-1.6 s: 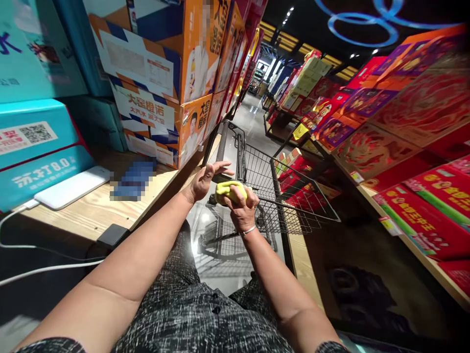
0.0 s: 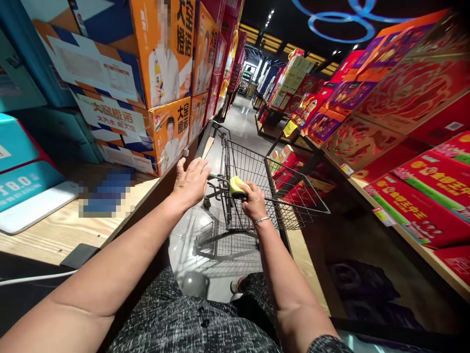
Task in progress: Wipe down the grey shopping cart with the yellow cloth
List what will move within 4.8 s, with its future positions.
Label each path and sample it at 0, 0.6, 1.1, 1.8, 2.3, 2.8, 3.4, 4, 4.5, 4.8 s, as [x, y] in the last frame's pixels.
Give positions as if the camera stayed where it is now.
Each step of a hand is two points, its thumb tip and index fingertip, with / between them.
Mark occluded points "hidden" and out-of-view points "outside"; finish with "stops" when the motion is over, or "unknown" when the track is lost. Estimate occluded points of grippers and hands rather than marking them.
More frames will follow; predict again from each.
yellow cloth: [238, 186] [229, 175] [230, 221] [230, 202] [230, 184] [293, 206] [224, 202] [250, 195] [255, 221] [290, 199]
grey wire shopping cart: [253, 186] [254, 186] [249, 185] [251, 187] [251, 185] [246, 181] stops
left hand: [208, 181]/[217, 172] [217, 177]/[220, 174] [207, 167]/[209, 169] [219, 184]/[219, 182] [219, 183]/[217, 182] [214, 181]/[212, 177] [217, 188]/[222, 180] [221, 190]/[222, 181] [218, 190]/[222, 180] [221, 191]/[227, 181]
right hand: [245, 198]/[236, 184] [235, 190]/[230, 174] [229, 223]/[224, 222] [232, 210]/[224, 205] [239, 193]/[232, 180] [295, 214]/[292, 203] [228, 211]/[220, 206] [251, 205]/[245, 200] [262, 224]/[255, 220] [288, 212]/[289, 198]

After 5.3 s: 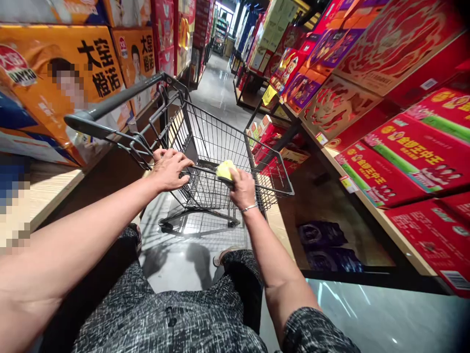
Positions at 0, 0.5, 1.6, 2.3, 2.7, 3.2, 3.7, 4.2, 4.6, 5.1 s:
yellow cloth: [226, 172] hidden [256, 180] [274, 184] [276, 185] [252, 186] [236, 201] [221, 217] [207, 202] [233, 208]
grey wire shopping cart: [214, 157] [219, 154] [219, 150] [220, 152] [222, 152] [222, 153] [222, 150] [217, 153] [214, 155] [209, 160]
left hand: [189, 174]/[192, 166] [195, 165]/[197, 156] [219, 171]/[223, 166] [222, 178]/[228, 170] [223, 180]/[231, 169] [220, 170]/[227, 161] [230, 176]/[234, 170] [223, 176]/[226, 174] [218, 177]/[218, 178] [215, 190]/[216, 192]

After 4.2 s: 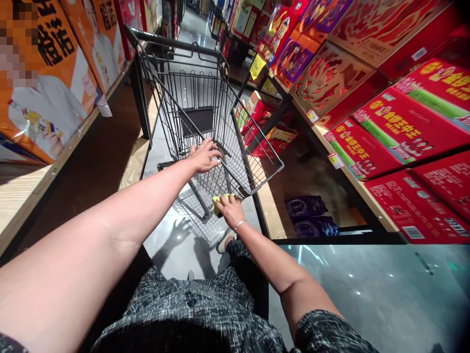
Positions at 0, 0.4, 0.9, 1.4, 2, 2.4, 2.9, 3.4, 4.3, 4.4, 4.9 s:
yellow cloth: [220, 203] [207, 191] [234, 194] [200, 222] [210, 203] [240, 189] [221, 181] [238, 182] [242, 194] [218, 197] [186, 216]
grey wire shopping cart: [211, 137] [208, 140] [203, 146] [205, 148] [202, 150] [203, 150] [202, 151] [205, 153] [206, 157] [206, 155] [199, 147]
left hand: [220, 162]/[222, 159] [215, 164]/[215, 164] [213, 178]/[214, 179] [207, 182]/[199, 185] [197, 184]/[196, 197] [195, 183]/[196, 195] [216, 207]/[213, 199] [234, 234]/[236, 221] [187, 193]/[195, 192] [185, 191]/[195, 192] [169, 186]/[173, 184]
right hand: [221, 207]/[216, 204] [213, 199]/[201, 191] [243, 207]/[233, 193] [200, 233]/[192, 230] [226, 205]/[212, 197] [249, 204]/[241, 185] [221, 193]/[222, 174] [232, 190]/[230, 179] [246, 204]/[240, 188] [226, 205]/[217, 193] [190, 223]/[183, 220]

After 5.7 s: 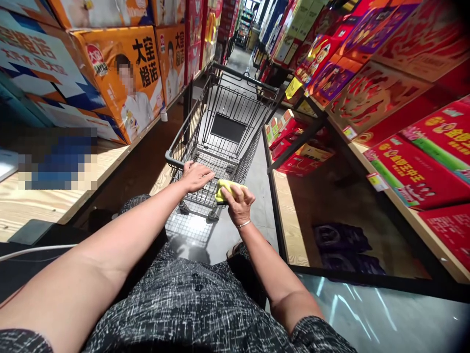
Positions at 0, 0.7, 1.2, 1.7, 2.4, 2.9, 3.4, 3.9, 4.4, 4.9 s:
yellow cloth: [228, 191] [238, 181] [252, 156] [255, 161] [209, 200] [238, 171] [277, 175] [211, 180] [204, 204] [215, 196]
grey wire shopping cart: [219, 145] [216, 144] [218, 141] [230, 147] [253, 155] [255, 160] [249, 165] stops
left hand: [214, 174]/[212, 179] [221, 189]/[229, 180] [230, 191]/[232, 184] [226, 177]/[226, 180] [219, 172]/[214, 175] [217, 165]/[217, 173] [212, 169]/[216, 172] [197, 146]/[214, 158] [199, 151]/[211, 162] [216, 172]/[214, 173]
right hand: [227, 200]/[219, 192] [248, 184]/[232, 175] [253, 153]/[250, 156] [261, 162]/[256, 159] [213, 205]/[205, 201] [241, 183]/[236, 167] [285, 188]/[280, 171] [217, 190]/[210, 178] [204, 212]/[198, 210] [217, 203]/[209, 200]

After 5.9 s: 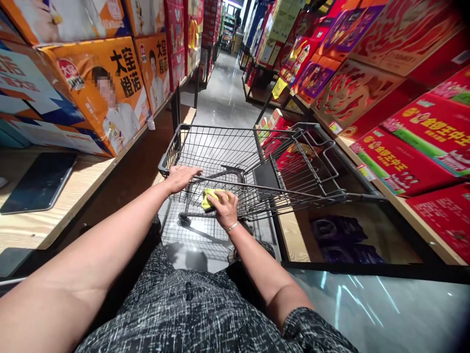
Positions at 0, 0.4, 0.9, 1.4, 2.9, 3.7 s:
yellow cloth: [214, 199] [249, 180] [259, 180] hidden [227, 207] [243, 207]
grey wire shopping cart: [240, 174] [238, 170] [234, 165] [235, 168] [229, 165] [228, 162]
left hand: [197, 167]/[204, 172] [197, 172]/[195, 175] [199, 169]/[204, 167] [195, 165]/[196, 170] [224, 171]/[225, 173] [233, 168]/[237, 168]
right hand: [213, 202]/[206, 197] [261, 190]/[252, 177] [261, 193]/[262, 177] unknown

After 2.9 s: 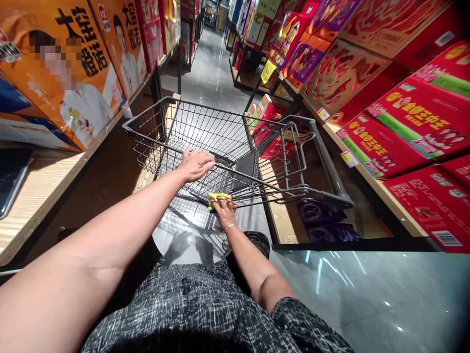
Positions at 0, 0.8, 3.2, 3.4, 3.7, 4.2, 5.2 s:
yellow cloth: [219, 200] [235, 199] hidden [297, 156] [255, 161] [182, 202] [223, 175]
grey wire shopping cart: [219, 157] [217, 153] [225, 148] [225, 147] [225, 148] [226, 148] [225, 152]
left hand: [214, 164]/[215, 166] [223, 160]/[227, 160] [188, 128]/[195, 153] [190, 130]/[196, 153] [192, 131]/[203, 155] [198, 136]/[200, 157] [232, 182]/[212, 139]
right hand: [217, 207]/[211, 202] [235, 206]/[228, 199] unknown

